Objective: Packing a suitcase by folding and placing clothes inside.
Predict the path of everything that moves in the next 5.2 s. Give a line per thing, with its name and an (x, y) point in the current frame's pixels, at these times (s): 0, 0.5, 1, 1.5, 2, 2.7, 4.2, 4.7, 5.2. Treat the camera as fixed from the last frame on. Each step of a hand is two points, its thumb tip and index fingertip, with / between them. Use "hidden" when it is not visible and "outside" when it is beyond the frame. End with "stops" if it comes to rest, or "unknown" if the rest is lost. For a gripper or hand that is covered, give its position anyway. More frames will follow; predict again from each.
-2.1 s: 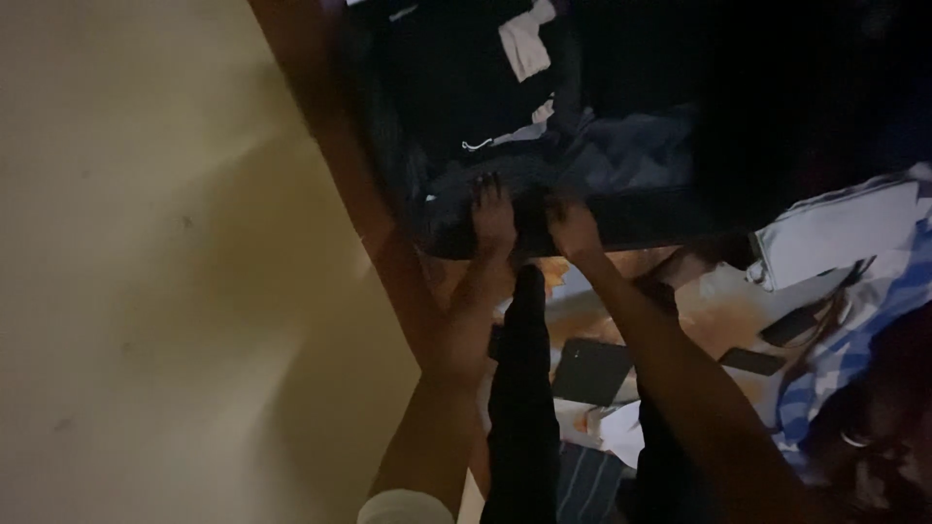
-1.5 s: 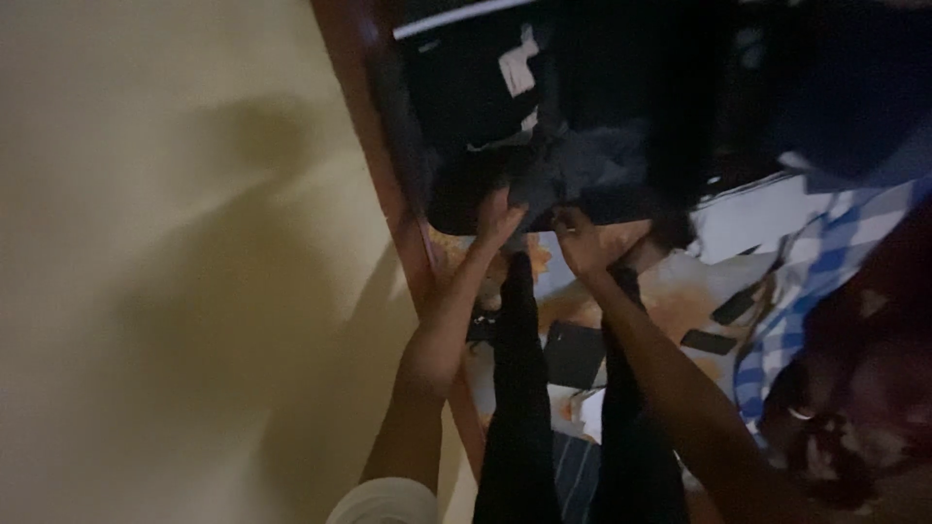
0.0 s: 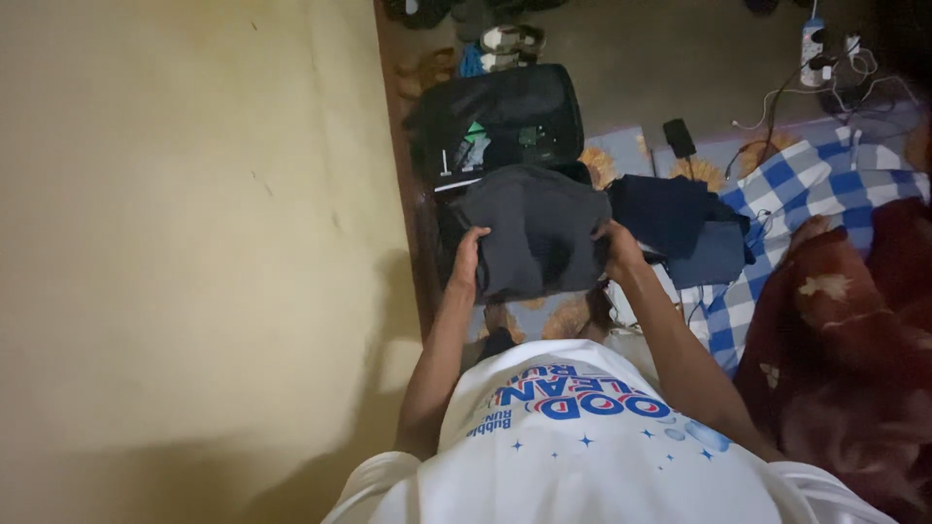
dark gray garment: (536, 233) (522, 206) (555, 235) (554, 245) (551, 231) (546, 231) (557, 243) (539, 242) (561, 235)
left hand: (486, 228)/(495, 232) (534, 218)/(525, 219) (541, 220)/(544, 220) (564, 226)/(531, 194) (544, 232)/(529, 205) (540, 217)/(533, 199) (532, 250)/(535, 229) (490, 191)/(499, 181) (493, 229)/(508, 214)
right hand: (596, 232)/(593, 222) (535, 258)/(543, 207) (571, 224)/(555, 224) (570, 223)/(546, 226) (571, 224)/(548, 224) (561, 217)/(533, 228) (598, 226)/(592, 218) (591, 229)/(584, 226) (619, 188)/(605, 193)

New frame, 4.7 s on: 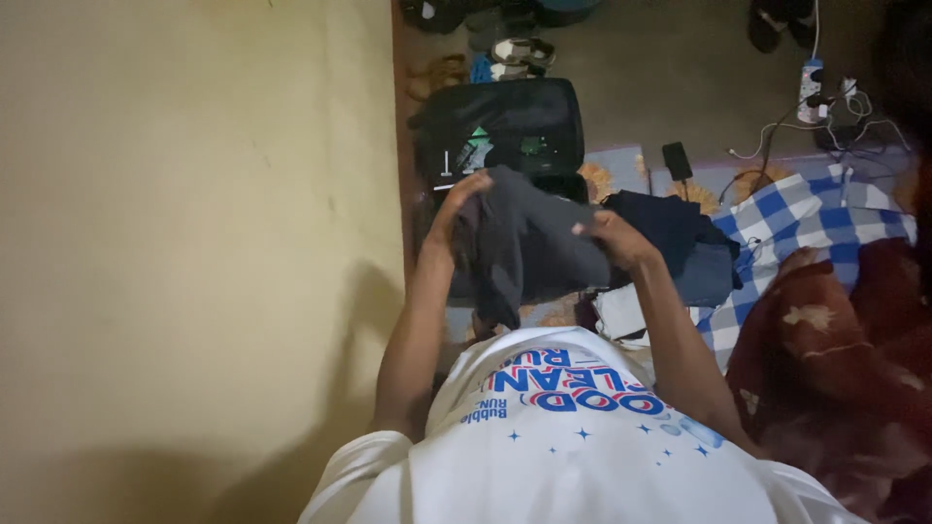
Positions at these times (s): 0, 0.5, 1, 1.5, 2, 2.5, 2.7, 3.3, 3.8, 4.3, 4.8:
dark gray garment: (524, 240) (546, 234) (532, 242) (532, 214) (537, 215) (524, 220) (525, 218) (512, 219) (509, 210) (523, 198) (541, 211)
left hand: (481, 181)/(491, 173) (480, 217)/(496, 209) (481, 220)/(473, 214) (474, 221)/(465, 189) (494, 234)/(478, 182) (464, 216)/(456, 196) (480, 196)/(458, 170) (522, 236)/(514, 208) (516, 217)/(509, 208) (518, 221)/(524, 231) (509, 219)/(510, 235)
right hand: (575, 230)/(569, 229) (605, 191)/(591, 197) (587, 219)/(592, 176) (589, 199)/(587, 181) (584, 218)/(592, 167) (576, 214)/(587, 193) (563, 201)/(566, 198) (544, 199)/(531, 201) (523, 260)/(537, 207) (530, 232)/(530, 233) (572, 216)/(566, 211)

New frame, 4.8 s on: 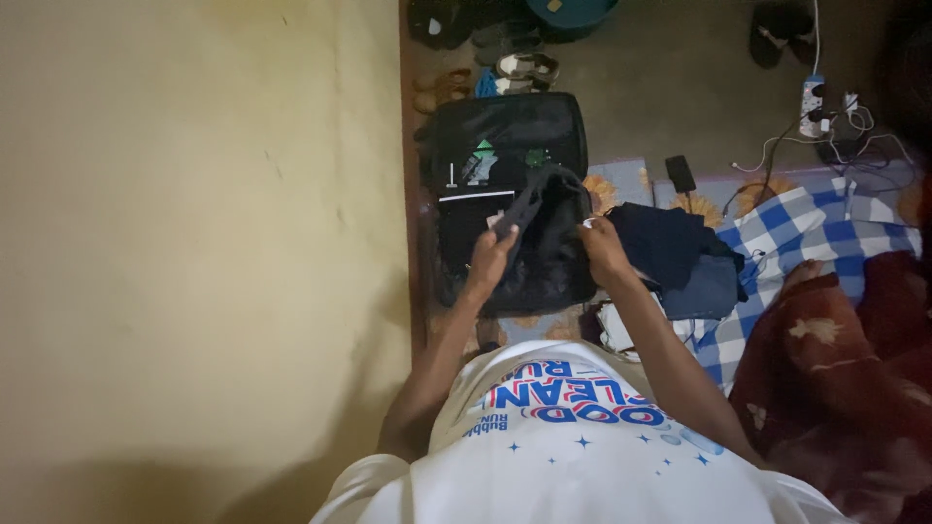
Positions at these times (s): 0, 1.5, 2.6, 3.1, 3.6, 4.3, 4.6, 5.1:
dark gray garment: (548, 221) (537, 210) (542, 212) (538, 216) (542, 240) (562, 238) (574, 243) (603, 216)
left hand: (516, 229)/(516, 245) (517, 246)/(521, 245) (530, 248)/(535, 221) (524, 248)/(527, 218) (498, 221)/(506, 209) (532, 229)/(532, 218) (546, 250)/(541, 225) (587, 288)/(595, 252)
right hand: (578, 226)/(572, 221) (543, 242)/(541, 224) (550, 231)/(555, 236) (549, 229)/(530, 234) (559, 260)/(552, 235) (600, 237)/(582, 227) (598, 250)/(600, 237) (598, 237)/(590, 236)

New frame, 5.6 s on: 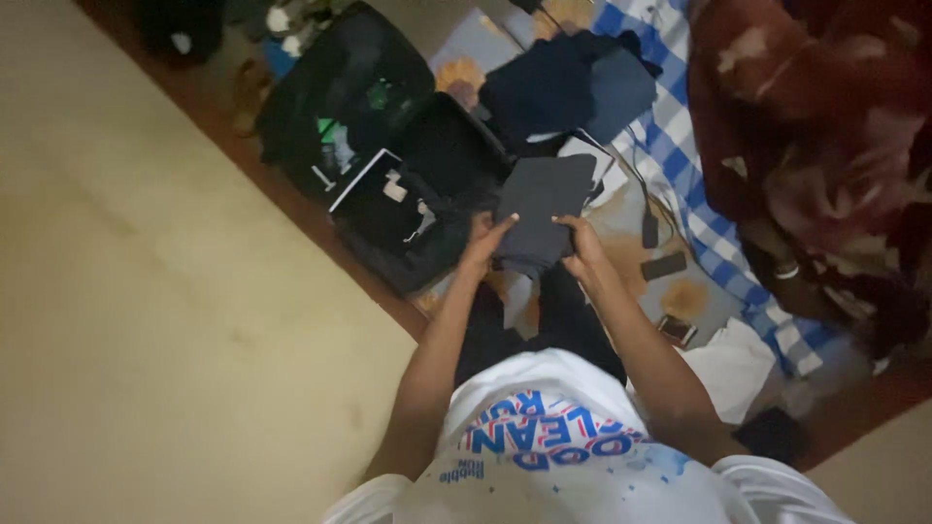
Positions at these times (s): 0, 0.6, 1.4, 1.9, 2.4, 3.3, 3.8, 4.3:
dark gray garment: (542, 211) (591, 207) (584, 162) (613, 168) stops
black shorts with beige lining and white drawstring: (387, 211) (387, 211) (387, 211) (387, 211) (387, 211) (398, 224) (416, 237) (457, 228)
left hand: (514, 217)/(494, 213) (560, 223)/(541, 211) (570, 225)/(564, 195) (538, 204)/(542, 202) (482, 212)/(490, 214) (412, 225)/(414, 231) (434, 249)/(426, 260) (470, 248)/(458, 238)
right hand: (556, 218)/(546, 211) (608, 218)/(607, 223) (575, 222)/(589, 198) (531, 193)/(523, 194) (479, 202)/(474, 202) (429, 229)/(439, 217) (441, 273)/(428, 257) (500, 212)/(506, 224)

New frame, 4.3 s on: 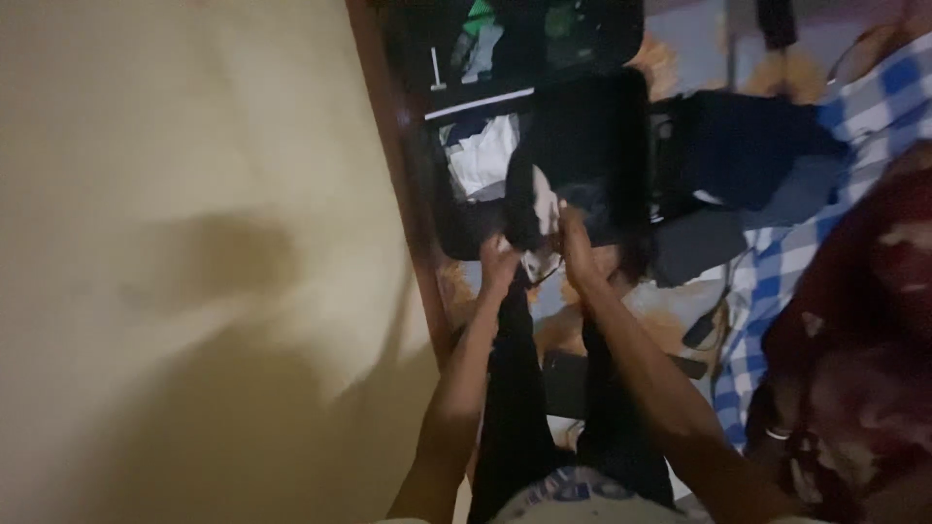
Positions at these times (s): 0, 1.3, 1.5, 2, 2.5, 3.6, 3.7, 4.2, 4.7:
black shorts with beige lining and white drawstring: (530, 215) (596, 288) (585, 313) (582, 347) (601, 345) (542, 283) (544, 288) (551, 319) (592, 314)
left hand: (525, 242)/(517, 221) (525, 228)/(526, 196) (524, 239)/(520, 203) (494, 241)/(513, 211) (472, 197)/(467, 186) (480, 244)/(498, 236) (479, 242)/(500, 235) (504, 249)/(520, 240) (618, 295)/(612, 234)
right hand: (572, 221)/(565, 233) (644, 255)/(633, 229) (624, 271)/(648, 237) (620, 307)/(646, 242) (659, 282)/(666, 253) (613, 255)/(615, 241) (612, 255)/(606, 261) (621, 299)/(636, 267) (626, 286)/(623, 243)

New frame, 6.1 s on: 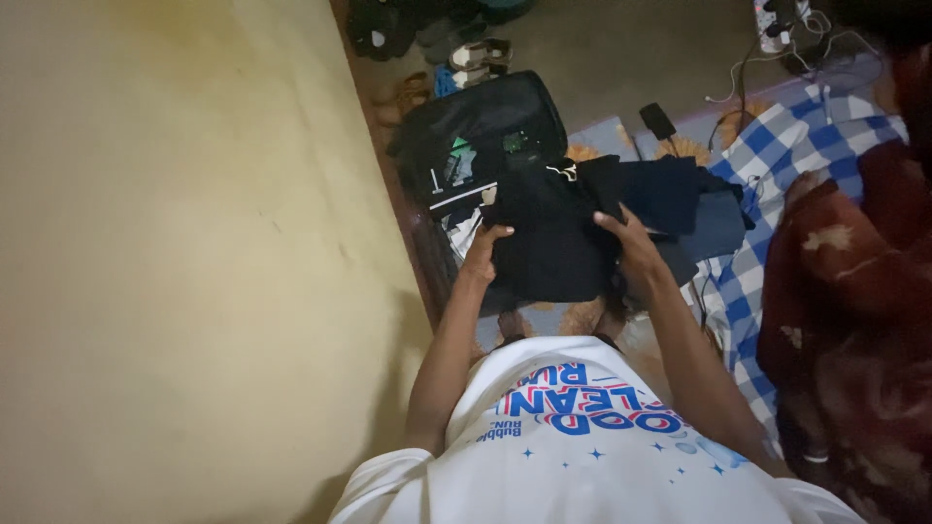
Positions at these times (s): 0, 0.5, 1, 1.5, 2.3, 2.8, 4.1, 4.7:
black shorts with beige lining and white drawstring: (553, 230) (557, 237) (555, 254) (608, 252) (657, 280) (646, 269) (645, 244) (645, 244)
left hand: (510, 231)/(513, 215) (501, 235)/(505, 224) (508, 238)/(517, 242) (566, 250)/(546, 258) (619, 284)/(594, 283) (601, 268)/(593, 265) (523, 284)/(517, 275) (499, 246)/(498, 230)
right hand: (593, 217)/(603, 204) (642, 184)/(622, 193) (577, 248)/(589, 257) (623, 280)/(614, 284) (659, 306)/(662, 311) (639, 294)/(653, 302) (542, 269)/(547, 259) (505, 249)/(505, 241)

